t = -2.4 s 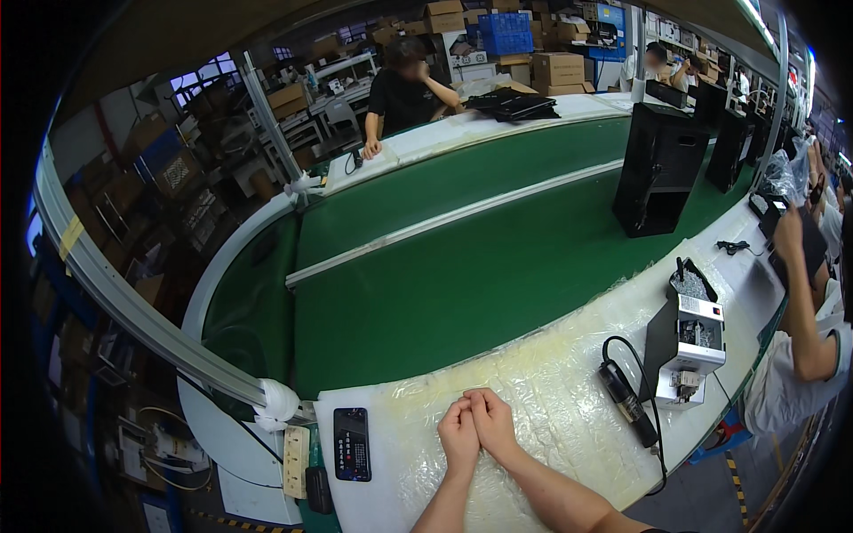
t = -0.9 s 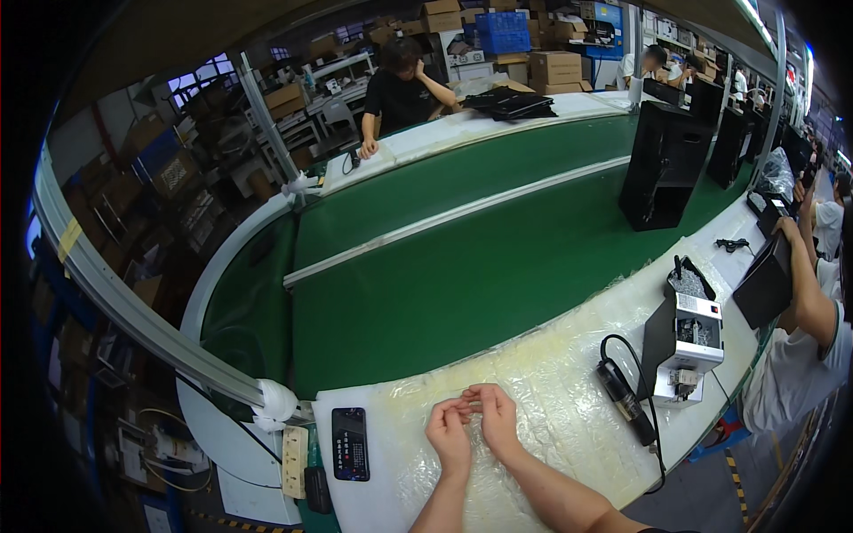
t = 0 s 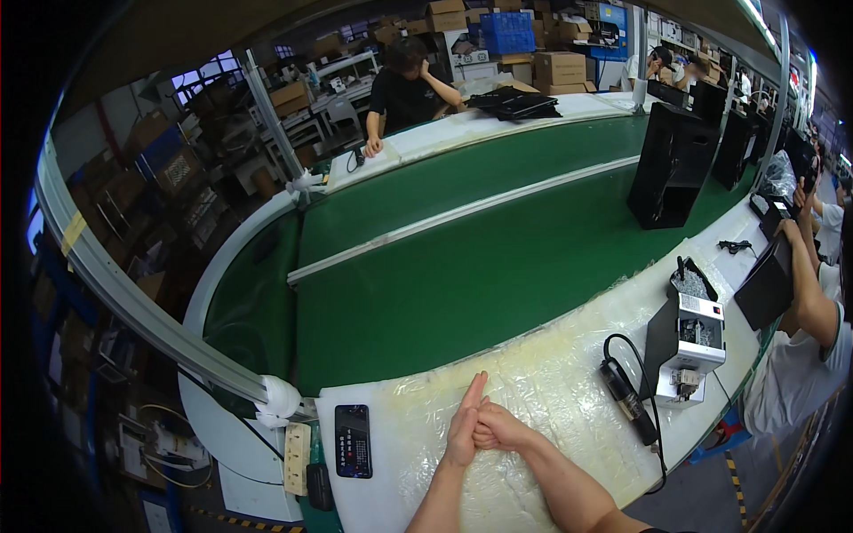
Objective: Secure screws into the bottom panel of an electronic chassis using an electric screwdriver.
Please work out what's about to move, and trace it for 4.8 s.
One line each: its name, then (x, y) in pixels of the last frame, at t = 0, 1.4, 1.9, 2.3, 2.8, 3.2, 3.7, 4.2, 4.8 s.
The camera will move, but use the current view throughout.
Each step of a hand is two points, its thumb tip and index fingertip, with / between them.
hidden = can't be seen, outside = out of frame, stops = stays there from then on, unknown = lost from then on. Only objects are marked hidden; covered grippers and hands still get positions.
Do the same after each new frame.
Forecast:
left hand: (467, 407)/(478, 376) (476, 415)/(497, 392) (469, 399)/(490, 390) (429, 394)/(456, 375) (489, 413)/(491, 387) (433, 401)/(443, 376) (492, 413)/(492, 388) (427, 401)/(438, 378) (471, 404)/(474, 383)
right hand: (468, 411)/(493, 429) (463, 418)/(486, 436) (465, 402)/(486, 425) (495, 386)/(516, 412) (473, 403)/(481, 424) (500, 384)/(522, 410) (469, 401)/(476, 419) (501, 384)/(522, 410) (479, 393)/(499, 416)

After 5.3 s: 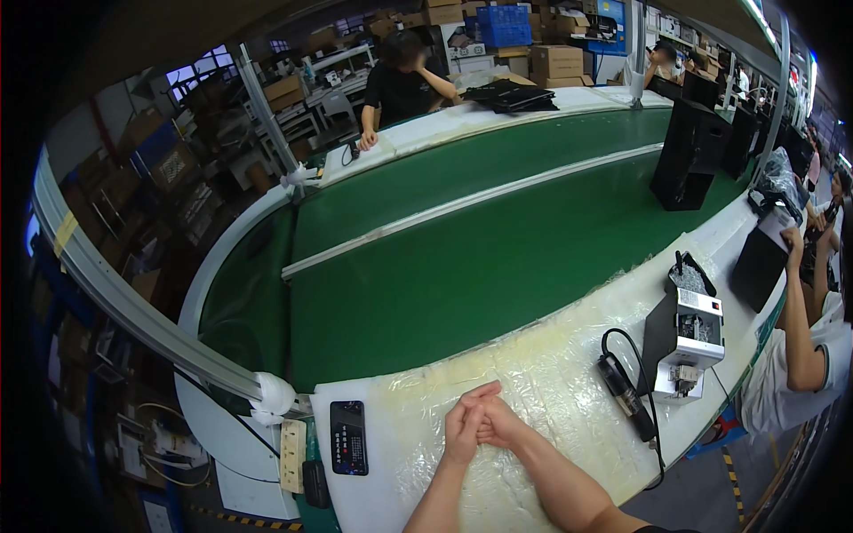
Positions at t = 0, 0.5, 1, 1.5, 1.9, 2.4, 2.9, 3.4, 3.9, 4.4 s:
left hand: (479, 402)/(494, 388) (460, 400)/(469, 376) (478, 403)/(481, 379) (439, 396)/(432, 369) (463, 401)/(477, 375) (483, 405)/(488, 382) (461, 397)/(467, 376) (476, 405)/(483, 377) (482, 403)/(485, 381) (482, 403)/(488, 385)
right hand: (467, 394)/(484, 417) (484, 381)/(504, 408) (468, 391)/(480, 412) (500, 373)/(514, 401) (477, 388)/(501, 412) (473, 394)/(483, 413) (482, 386)/(505, 410) (469, 397)/(491, 415) (468, 395)/(480, 413) (467, 395)/(480, 413)

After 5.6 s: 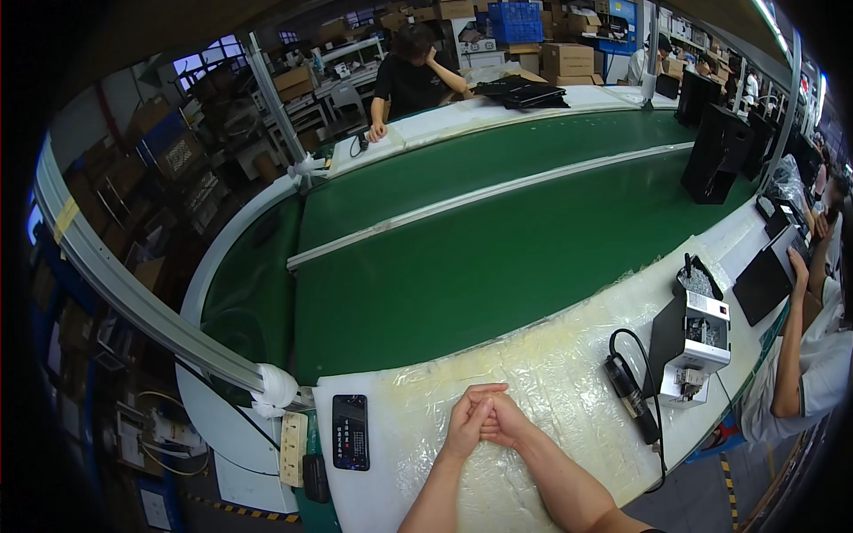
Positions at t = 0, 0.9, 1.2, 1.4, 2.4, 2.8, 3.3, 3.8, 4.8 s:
right hand: (475, 395)/(478, 407) (472, 392)/(480, 411) (471, 395)/(483, 413) (470, 394)/(484, 415) (479, 383)/(493, 413) stops

